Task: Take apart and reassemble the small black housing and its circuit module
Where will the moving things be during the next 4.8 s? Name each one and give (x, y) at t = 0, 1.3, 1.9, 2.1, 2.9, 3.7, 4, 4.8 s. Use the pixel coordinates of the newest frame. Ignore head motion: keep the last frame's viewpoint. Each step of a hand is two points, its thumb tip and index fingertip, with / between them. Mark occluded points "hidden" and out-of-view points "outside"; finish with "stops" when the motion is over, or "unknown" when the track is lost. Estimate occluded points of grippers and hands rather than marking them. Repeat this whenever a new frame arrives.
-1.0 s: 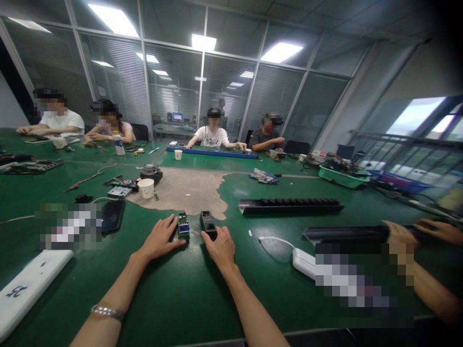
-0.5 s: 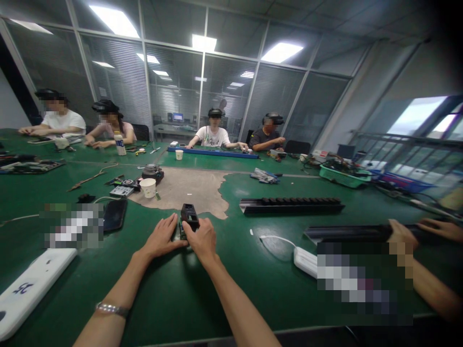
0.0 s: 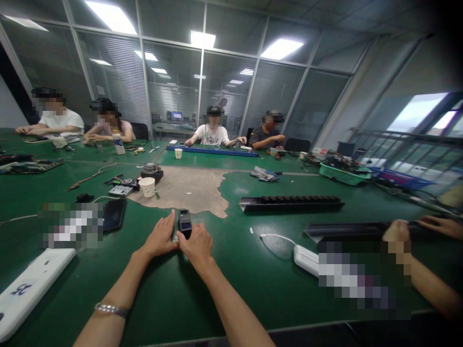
small black plastic housing: (185, 223) (208, 222) (207, 223) (206, 223) (185, 218) (184, 223) (195, 212) (209, 222)
right hand: (181, 232)/(191, 230) (205, 229)/(211, 230) (202, 233)/(213, 230) (203, 231)/(211, 231) (180, 224)/(190, 224) (180, 232)/(189, 232) (192, 222)/(198, 223) (204, 232)/(215, 231)

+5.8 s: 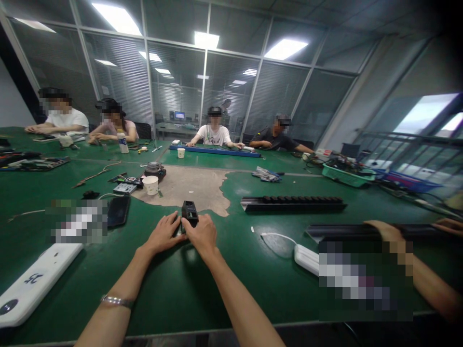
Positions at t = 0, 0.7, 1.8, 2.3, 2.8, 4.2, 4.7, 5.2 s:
small black plastic housing: (190, 213) (187, 220) (209, 219) (210, 220) (191, 215) (191, 211) (210, 219) (210, 221)
right hand: (186, 219)/(194, 222) (182, 230)/(194, 227) (205, 228)/(214, 229) (207, 225)/(214, 228) (188, 221)/(196, 223) (188, 218)/(196, 220) (206, 225)/(213, 228) (204, 229)/(217, 227)

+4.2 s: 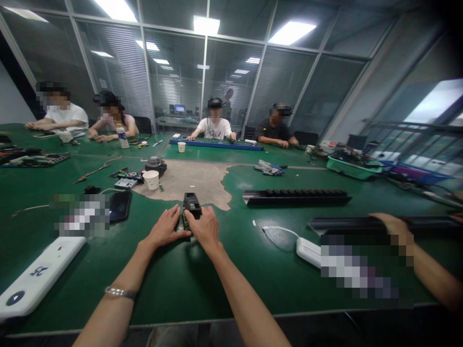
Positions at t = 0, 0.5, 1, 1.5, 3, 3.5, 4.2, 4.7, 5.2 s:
small black plastic housing: (192, 205) (211, 212) (211, 214) (205, 209) (188, 215) (208, 204) (211, 215) (211, 213) (191, 207)
right hand: (189, 212)/(197, 214) (208, 219)/(214, 221) (205, 222)/(218, 220) (202, 215)/(209, 219) (183, 224)/(193, 223) (204, 212)/(211, 214) (206, 224)/(217, 223) (208, 219)/(214, 222) (187, 213)/(196, 216)

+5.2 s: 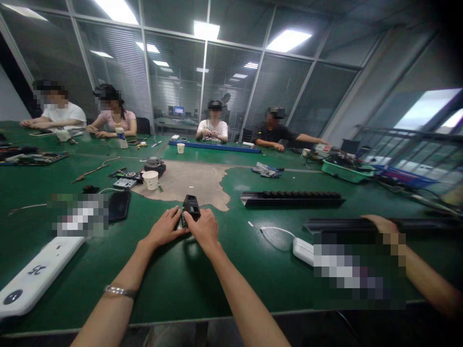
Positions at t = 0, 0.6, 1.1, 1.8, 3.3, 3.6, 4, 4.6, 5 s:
small black plastic housing: (191, 207) (187, 214) (187, 212) (210, 215) (188, 209) (187, 210) (187, 214) (189, 206) (211, 210)
left hand: (188, 229)/(183, 211) (185, 232)/(178, 203) (183, 231)/(181, 209) (188, 231)/(183, 210) (187, 230)/(182, 209) (186, 232)/(180, 206) (182, 230)/(181, 208) stops
right hand: (187, 213)/(196, 216) (182, 224)/(193, 222) (182, 219)/(191, 219) (206, 221)/(213, 223) (183, 214)/(193, 216) (181, 218)/(192, 218) (181, 224)/(193, 220) (185, 213)/(193, 215) (208, 216)/(214, 219)

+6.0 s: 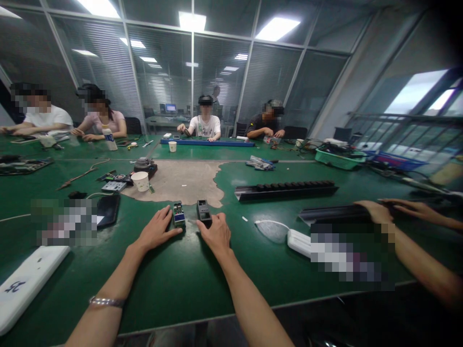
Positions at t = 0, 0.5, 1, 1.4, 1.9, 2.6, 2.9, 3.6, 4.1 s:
small black plastic housing: (203, 213) (187, 206) (178, 211) (179, 215) (179, 206) (204, 213) (204, 213) (189, 206) (177, 208)
left hand: (180, 229)/(175, 210) (180, 229)/(175, 212) (178, 230)/(167, 202) (175, 231)/(167, 201) (178, 230)/(169, 203) (180, 228)/(172, 206) (180, 227)/(172, 206) (179, 227)/(175, 210) (179, 231)/(167, 201)
right hand: (200, 221)/(208, 221) (185, 211)/(191, 214) (172, 217)/(183, 217) (172, 225)/(184, 219) (176, 214)/(184, 210) (197, 222)/(210, 217) (197, 223)/(210, 217) (187, 213)/(193, 210) (172, 214)/(181, 215)

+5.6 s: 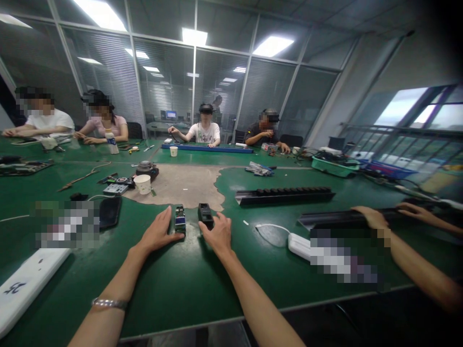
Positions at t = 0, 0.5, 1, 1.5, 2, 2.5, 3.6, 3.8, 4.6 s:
small black plastic housing: (205, 215) (205, 216) (194, 210) (181, 212) (180, 218) (182, 210) (207, 216) (208, 215) (179, 213)
right hand: (202, 223)/(209, 219) (202, 224)/(211, 218) (193, 215)/(199, 213) (175, 216)/(186, 214) (173, 227)/(186, 222) (178, 217)/(187, 214) (203, 224)/(213, 218) (203, 223)/(211, 220) (173, 221)/(184, 219)

